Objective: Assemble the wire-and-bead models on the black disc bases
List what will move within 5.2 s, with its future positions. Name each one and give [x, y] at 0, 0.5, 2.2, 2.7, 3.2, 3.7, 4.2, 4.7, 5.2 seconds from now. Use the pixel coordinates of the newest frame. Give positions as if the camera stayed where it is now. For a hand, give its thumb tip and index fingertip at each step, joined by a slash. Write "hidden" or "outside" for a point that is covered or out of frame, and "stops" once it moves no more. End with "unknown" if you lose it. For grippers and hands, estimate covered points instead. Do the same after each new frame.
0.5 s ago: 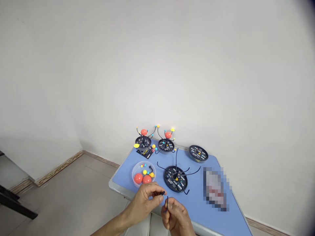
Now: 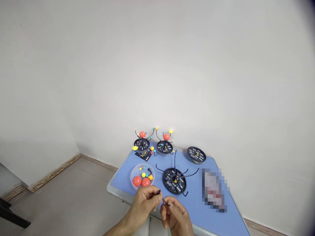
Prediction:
short bent black wire: [166, 203] [178, 201] hidden hidden hidden [172, 204] [178, 168] [179, 158] [179, 164]
small black plastic connector: [159, 193] [164, 201] [165, 205] [166, 208] [163, 206] [164, 207] [173, 170] [177, 159] [176, 164]
left hand: [164, 197]/[160, 204] [168, 203]/[169, 205] [164, 205]/[168, 204] [166, 208]/[169, 208] [162, 206]/[167, 208] [162, 207]/[167, 207] [173, 168]/[174, 172] [183, 163]/[180, 162] [184, 162]/[179, 163]
right hand: [168, 203]/[163, 204] [179, 201]/[176, 200] unknown

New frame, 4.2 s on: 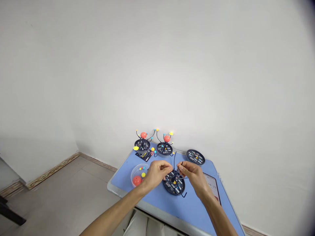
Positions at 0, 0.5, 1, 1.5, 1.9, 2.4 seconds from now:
short bent black wire: [178, 168] [179, 159] [179, 165] [177, 167] [176, 171] [177, 173]
small black plastic connector: [173, 170] [177, 160] [176, 165] [175, 168] [174, 170] [175, 172]
left hand: [173, 168]/[174, 172] [183, 164]/[180, 163] [184, 163]/[179, 165] [182, 162]/[177, 166] [181, 165]/[175, 169] [178, 169]/[173, 172]
right hand: [178, 165]/[177, 170] [177, 157]/[178, 162] [181, 165]/[180, 169] [179, 168]/[177, 172] [179, 171]/[177, 177] [179, 173]/[177, 177]

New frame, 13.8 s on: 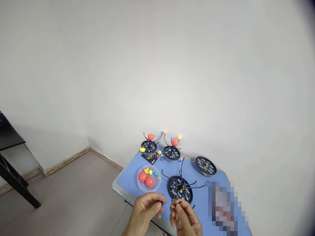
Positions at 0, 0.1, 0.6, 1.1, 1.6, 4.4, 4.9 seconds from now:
short bent black wire: [178, 203] [177, 205] [172, 203] [172, 207] [171, 208] hidden hidden
small black plastic connector: [161, 203] [162, 204] [160, 199] [160, 203] [162, 205] [159, 207] [165, 210]
left hand: [165, 203]/[165, 202] [166, 204]/[166, 202] [162, 199]/[163, 193] [164, 204]/[165, 202] [162, 204]/[166, 205] [160, 208]/[163, 206] [164, 211]/[167, 207]
right hand: [179, 204]/[174, 202] [178, 205]/[174, 203] [176, 203]/[173, 204] [176, 206]/[170, 209] [174, 207]/[170, 209] unknown

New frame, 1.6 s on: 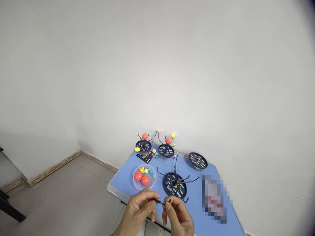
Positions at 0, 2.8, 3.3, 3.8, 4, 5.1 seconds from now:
short bent black wire: [166, 203] hidden hidden [180, 194] [186, 180] [180, 176]
small black plastic connector: [157, 201] [155, 203] [161, 206] [178, 193] [183, 179] [179, 174]
left hand: [157, 200]/[161, 200] [156, 204]/[158, 201] [159, 207]/[162, 203] [180, 198]/[181, 187] [172, 181]/[174, 174] [174, 175]/[183, 178]

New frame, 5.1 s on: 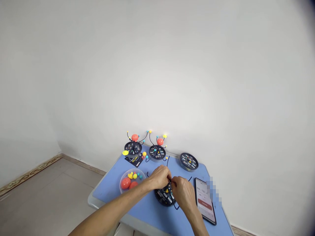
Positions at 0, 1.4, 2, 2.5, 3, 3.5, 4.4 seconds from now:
red plastic half sphere: [125, 183] [125, 183] [126, 181] [126, 179] [128, 174] [129, 182] hidden
red plastic half sphere: [133, 186] [133, 186] [131, 189] [136, 184] [137, 180] [142, 182] hidden
left hand: [165, 180]/[174, 182] [137, 173]/[141, 177] [126, 182]/[129, 186] [125, 181]/[128, 181] [132, 175]/[135, 171] [128, 178]/[136, 176] unknown
right hand: [176, 182]/[170, 184] [172, 186]/[169, 186] [135, 187]/[135, 185] [139, 186]/[138, 183] [139, 177]/[137, 175] [141, 185]/[143, 174] unknown

